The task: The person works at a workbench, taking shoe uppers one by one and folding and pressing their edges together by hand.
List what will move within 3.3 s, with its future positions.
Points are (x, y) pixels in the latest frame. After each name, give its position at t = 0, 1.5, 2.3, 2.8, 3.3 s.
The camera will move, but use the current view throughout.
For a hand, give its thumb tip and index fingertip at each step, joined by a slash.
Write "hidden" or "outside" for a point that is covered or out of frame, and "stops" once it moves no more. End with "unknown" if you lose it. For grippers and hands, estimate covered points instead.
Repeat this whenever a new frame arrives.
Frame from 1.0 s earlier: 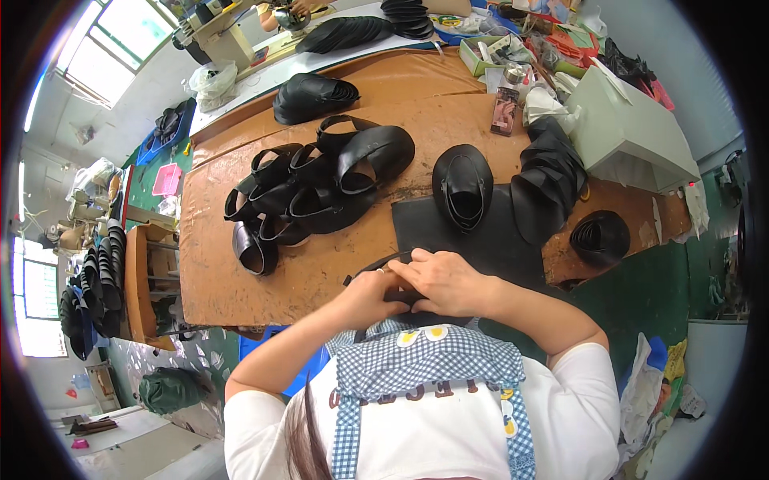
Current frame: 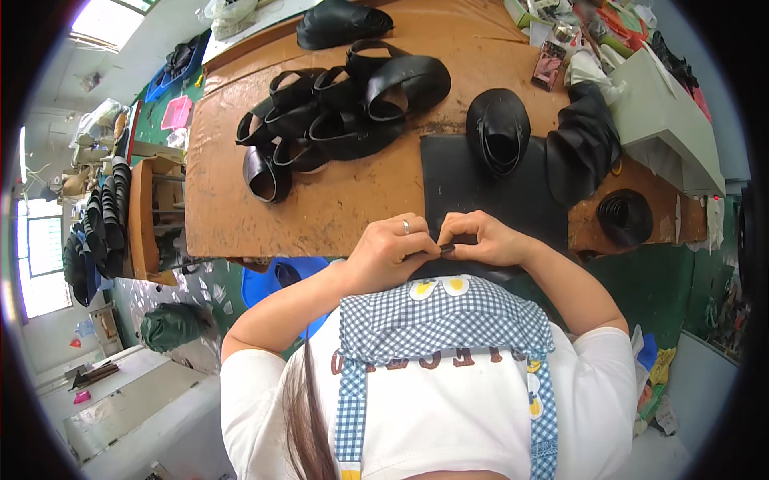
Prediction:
left hand: (429, 257)/(433, 250) (418, 257)/(407, 245) (424, 251)/(418, 241) (427, 252)/(420, 240) (434, 257)/(427, 243)
right hand: (449, 257)/(441, 251) (421, 244)/(417, 252) (430, 246)/(426, 252) (444, 242)/(439, 248) (455, 241)/(450, 246)

